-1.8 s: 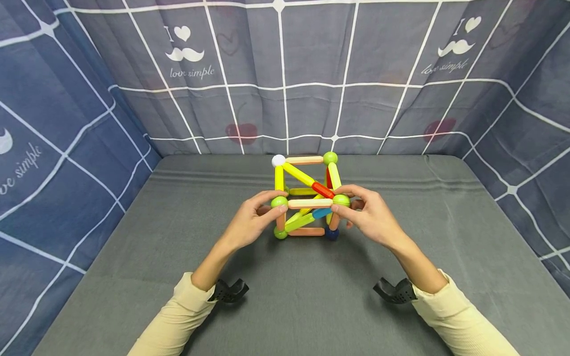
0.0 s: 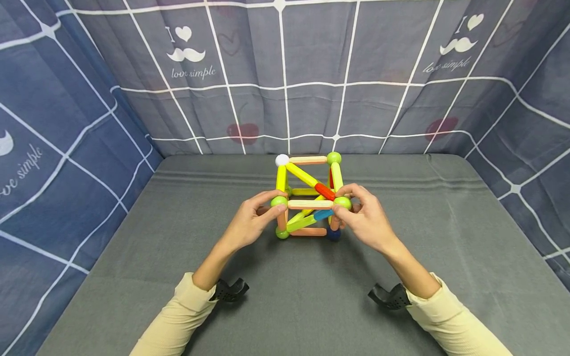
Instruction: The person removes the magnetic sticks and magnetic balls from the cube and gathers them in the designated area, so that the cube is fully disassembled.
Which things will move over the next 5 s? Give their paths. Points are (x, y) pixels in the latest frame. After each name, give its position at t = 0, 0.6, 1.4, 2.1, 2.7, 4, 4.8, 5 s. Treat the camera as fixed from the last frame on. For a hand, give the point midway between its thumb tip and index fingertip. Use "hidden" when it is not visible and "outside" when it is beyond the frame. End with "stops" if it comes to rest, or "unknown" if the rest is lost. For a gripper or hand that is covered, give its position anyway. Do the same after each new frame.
green magnetic ball: (342, 204) (353, 203) (360, 204) (387, 208) (390, 217) (395, 231) (395, 227) (393, 221)
short red magnetic stick: (325, 192) (336, 193) (341, 193) (369, 194) (377, 204) (377, 226) (379, 231) (380, 231)
short blue magnetic stick: (323, 214) (334, 214) (338, 215) (364, 214) (374, 219) (373, 234) (360, 240) (360, 240)
right hand: (333, 204) (346, 202) (350, 203) (377, 202) (381, 213) (385, 230) (385, 223) (383, 216)

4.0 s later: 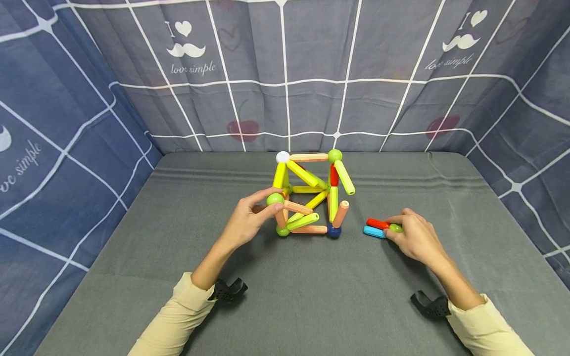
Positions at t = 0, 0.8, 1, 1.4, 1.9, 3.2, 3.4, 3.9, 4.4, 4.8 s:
green magnetic ball: (395, 229) (396, 225) (394, 219) (381, 201) (372, 190) stops
short blue magnetic stick: (374, 232) (361, 238) stops
right hand: (386, 229) (386, 221) (384, 214) (377, 200) (371, 188) (379, 230) (379, 226) (376, 216) (365, 231) (357, 237)

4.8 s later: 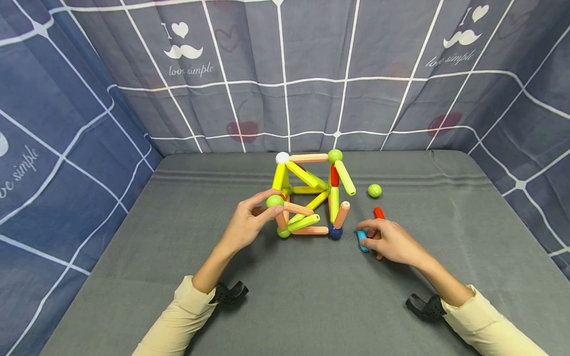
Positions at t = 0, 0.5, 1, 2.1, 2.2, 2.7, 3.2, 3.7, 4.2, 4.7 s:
short blue magnetic stick: (362, 240) (364, 242) (365, 239) (387, 218) stops
long peach magnetic stick: (341, 215) (341, 215) (341, 215) (341, 215) (341, 215) (341, 215) (341, 215) (340, 216) (344, 218) (356, 228)
right hand: (359, 238) (360, 239) (360, 240) (386, 215) (386, 215) (361, 221) (334, 225) (335, 225) (337, 228) (349, 231)

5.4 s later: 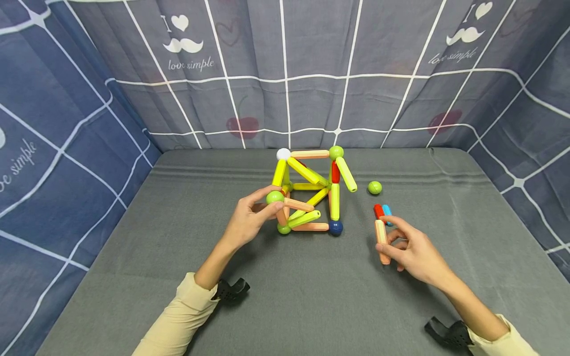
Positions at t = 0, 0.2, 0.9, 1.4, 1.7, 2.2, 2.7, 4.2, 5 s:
long peach magnetic stick: (382, 242) (388, 248) (389, 253) (383, 247) stops
long lime-green magnetic stick: (346, 174) (346, 174) (346, 174) (346, 174) (346, 174) (343, 178) (345, 189) (397, 240) (396, 252)
right hand: (376, 234) (381, 239) (383, 245) (379, 217) (359, 186) (343, 180) (345, 184) (393, 230) (392, 242)

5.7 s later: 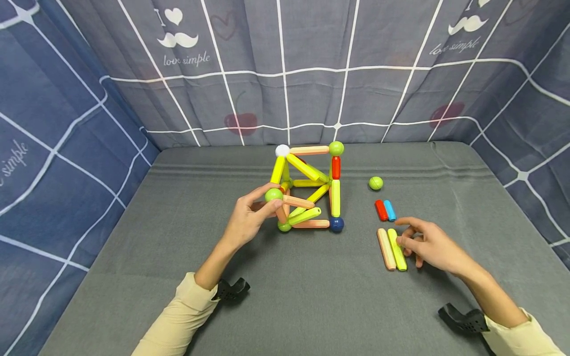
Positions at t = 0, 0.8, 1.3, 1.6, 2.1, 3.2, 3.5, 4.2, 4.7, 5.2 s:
long lime-green magnetic stick: (305, 216) (305, 216) (304, 216) (304, 216) (308, 218) (354, 230) (363, 233) (393, 240) (409, 245) (410, 247)
right hand: (395, 233) (338, 222) (308, 215) (309, 215) (317, 220) (360, 219) (370, 222) (393, 222) (408, 226) (408, 228)

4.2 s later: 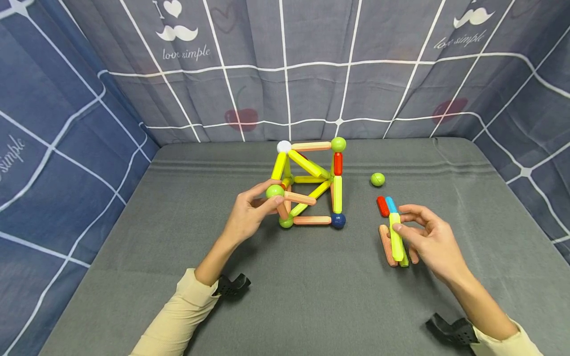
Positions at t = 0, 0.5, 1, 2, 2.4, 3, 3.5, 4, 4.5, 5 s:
long lime-green magnetic stick: (396, 237) (412, 242) (412, 244) (408, 246) stops
right hand: (395, 220) (410, 223) (410, 225) (407, 229) (375, 220) (308, 205) (303, 209) (299, 211) (301, 214) (301, 218)

